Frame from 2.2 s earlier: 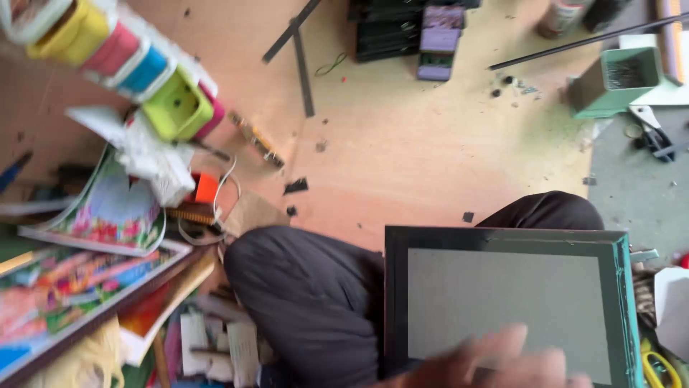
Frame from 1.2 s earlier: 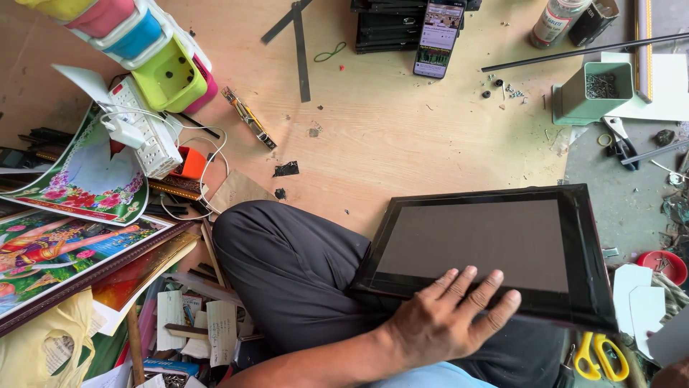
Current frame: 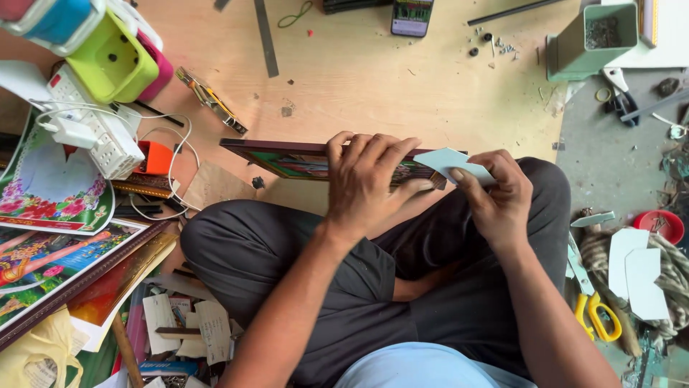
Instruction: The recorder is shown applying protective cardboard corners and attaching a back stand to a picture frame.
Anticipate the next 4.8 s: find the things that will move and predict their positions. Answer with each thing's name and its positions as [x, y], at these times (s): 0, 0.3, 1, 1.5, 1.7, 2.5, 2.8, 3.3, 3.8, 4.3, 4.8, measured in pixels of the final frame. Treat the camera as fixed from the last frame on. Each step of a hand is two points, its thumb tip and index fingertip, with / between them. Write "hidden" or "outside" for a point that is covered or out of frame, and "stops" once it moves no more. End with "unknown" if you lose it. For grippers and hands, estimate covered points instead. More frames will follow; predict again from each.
dark wooden picture frame: [342, 162] [342, 162] [347, 160] [346, 159] [346, 159] [344, 165] [346, 172] [345, 176] [340, 187] [331, 191] [319, 189]
white cardboard corner protector: [454, 166] [450, 163] [451, 162] [449, 165] [449, 166] [455, 173] [454, 180] [449, 188] [441, 199] [435, 204] [426, 208]
left hand: [433, 184]/[413, 141] [438, 165]/[418, 149] [441, 166]/[418, 152] [443, 171]/[414, 156] [441, 171]/[414, 156] [441, 178]/[412, 164] [439, 184]/[413, 170] [449, 200]/[418, 177] [439, 204]/[417, 187] [418, 205]/[413, 189] [417, 211]/[413, 193]
right hand: [455, 171]/[466, 167] [453, 166]/[469, 166] [459, 166]/[464, 162] [459, 168]/[465, 164] [458, 170]/[464, 166] [459, 175]/[475, 176] [460, 184]/[465, 177] [458, 191]/[459, 185] [455, 199]/[458, 186] [442, 198]/[437, 189] [426, 202]/[424, 187]

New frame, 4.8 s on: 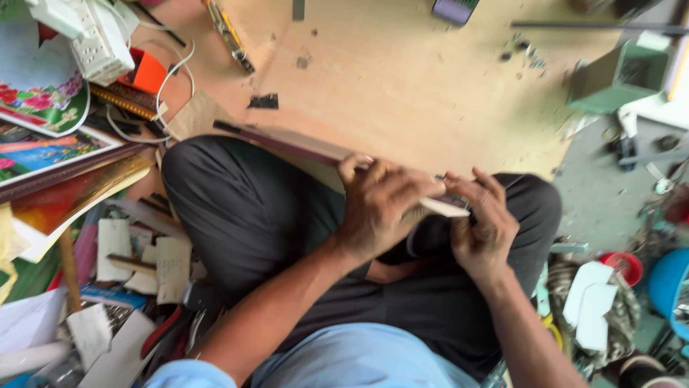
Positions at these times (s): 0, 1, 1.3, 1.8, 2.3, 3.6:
dark wooden picture frame: [342, 158] [333, 155] [335, 157] [338, 147] [338, 146] [333, 148]
white cardboard corner protector: [447, 206] [446, 178] [442, 179] [452, 180] [447, 174] [437, 174]
left hand: [437, 207]/[440, 188] [450, 179]/[437, 173] [444, 179]/[434, 157] [441, 190]/[442, 169] [445, 184]/[444, 159] [430, 178]/[437, 163]
right hand: [447, 200]/[449, 185] [447, 196]/[478, 182] [450, 196]/[455, 191] [457, 182]/[462, 179] [449, 176]/[456, 173] [459, 175]/[446, 156]

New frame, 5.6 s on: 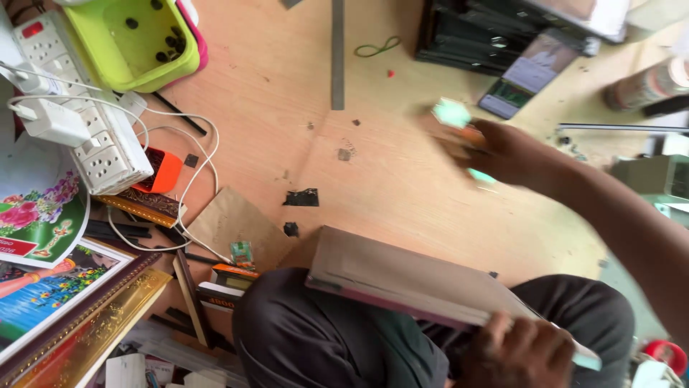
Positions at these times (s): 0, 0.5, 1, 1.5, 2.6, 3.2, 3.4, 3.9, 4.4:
dark wooden picture frame: [431, 282] [549, 299] [607, 299] [587, 295] [604, 308] outside [593, 266] [470, 298] [618, 378]
white cardboard corner protector: [584, 356] outside outside outside outside outside [510, 244] [381, 279] [510, 353]
chrome and orange staple gun: [461, 138] outside outside outside outside outside outside stops
left hand: [569, 364]/[543, 354] outside outside outside outside outside [514, 270]/[500, 234] [353, 297]/[372, 264] [605, 342]/[663, 338]
right hand: [468, 160]/[467, 130] outside outside outside outside outside outside outside outside

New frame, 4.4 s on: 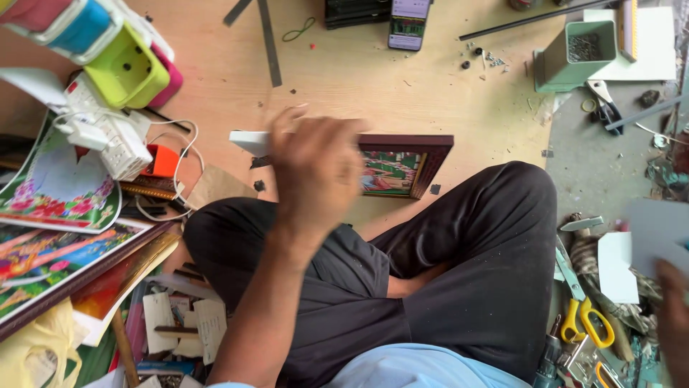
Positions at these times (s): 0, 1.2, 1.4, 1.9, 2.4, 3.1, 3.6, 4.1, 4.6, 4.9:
dark wooden picture frame: [361, 164] [354, 165] [353, 165] [351, 164] [351, 163] [351, 160] [351, 161] [349, 167] [333, 195] [329, 203]
white cardboard corner protector: [250, 141] [257, 144] [255, 145] [254, 143] [254, 144] [257, 142] [258, 143] [262, 153] [245, 187] [242, 198]
white cardboard corner protector: [659, 237] [432, 152] [430, 152] [430, 150] [429, 151] [426, 150] [424, 151] [429, 161] [415, 202] [415, 215]
left hand: [345, 144]/[362, 125] [419, 159]/[386, 139] [418, 161]/[385, 141] [419, 158]/[383, 141] [420, 159]/[383, 141] [416, 156]/[382, 141] [417, 159]/[379, 145] [421, 169]/[385, 158] [404, 203]/[370, 187] [399, 218]/[371, 198]
right hand: [662, 287]/[660, 276] [448, 159]/[463, 152] [447, 157]/[462, 154] [448, 159]/[467, 151] [448, 158]/[466, 149] [445, 158]/[459, 151] [445, 158]/[461, 151] [433, 171]/[454, 158] [424, 203]/[430, 194] [422, 214]/[429, 207]

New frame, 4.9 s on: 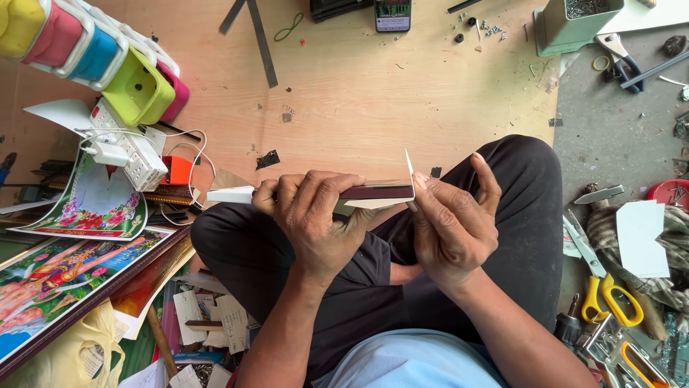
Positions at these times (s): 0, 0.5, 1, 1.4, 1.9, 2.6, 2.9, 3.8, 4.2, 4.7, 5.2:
dark wooden picture frame: [314, 193] [318, 200] [317, 199] [312, 200] [311, 205] [298, 198] [289, 194] [289, 192] [292, 188] [295, 175] [290, 182]
white cardboard corner protector: [230, 195] [234, 205] [234, 203] [228, 207] [231, 208] [220, 202] [223, 198] [225, 196] [226, 190] [226, 178] [224, 185]
white cardboard corner protector: [401, 198] [401, 208] [394, 216] [388, 222] [387, 220] [387, 182] [387, 180] [385, 177] [393, 180] [394, 167] [389, 176]
left hand: [384, 202]/[356, 185] [391, 208]/[362, 191] [376, 204]/[366, 194] [378, 213]/[363, 201] [383, 214]/[364, 201] [385, 179]/[365, 178] [381, 176]/[364, 177] [389, 194]/[375, 190] [383, 193]/[383, 175] [393, 183]/[381, 154] [386, 188]/[378, 166]
right hand: [407, 196]/[411, 189] [410, 203]/[414, 194] [414, 209]/[416, 195] [408, 218]/[408, 198] [388, 223]/[386, 194] [390, 194]/[396, 172] [392, 197]/[399, 179] [399, 198]/[413, 180] [393, 186]/[403, 170] [394, 169]/[401, 152] [390, 179]/[396, 168]

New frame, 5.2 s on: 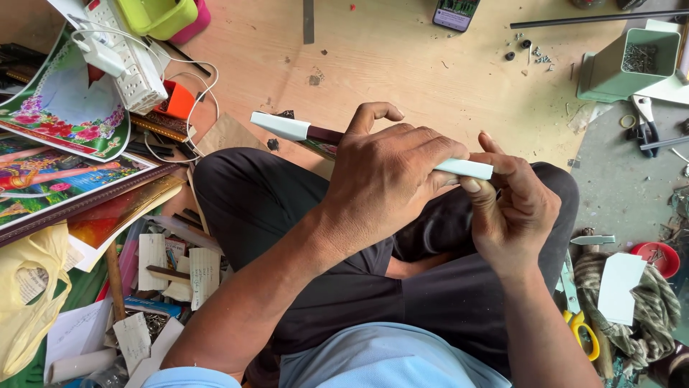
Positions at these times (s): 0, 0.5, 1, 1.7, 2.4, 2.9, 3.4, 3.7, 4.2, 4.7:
dark wooden picture frame: [350, 144] [346, 150] [454, 167] [544, 214] [534, 219] [535, 228] [536, 230] [531, 231] [523, 235] [533, 224]
white cardboard corner protector: [280, 126] [274, 132] [339, 172] [435, 243] stops
white cardboard corner protector: [465, 168] [460, 178] [519, 248] [570, 317] [573, 318] [573, 321] [569, 319] [567, 316] [564, 316] [569, 320]
chrome and orange staple gun: hidden hidden outside outside outside outside [605, 366] [598, 361] [592, 360] outside
left hand: [460, 180]/[464, 154] [454, 183]/[451, 162] [498, 230]/[511, 217] [558, 328]/[556, 311] [568, 308]/[569, 284] [567, 315]/[575, 230] [565, 313]/[573, 231] [563, 312]/[572, 233] [561, 313]/[570, 235] [565, 313]/[574, 229]
right hand: [460, 171]/[469, 161] [451, 180]/[467, 171] [538, 217]/[529, 226] [569, 334]/[567, 335] outside outside outside/[609, 384] outside [575, 380]/[583, 361] outside

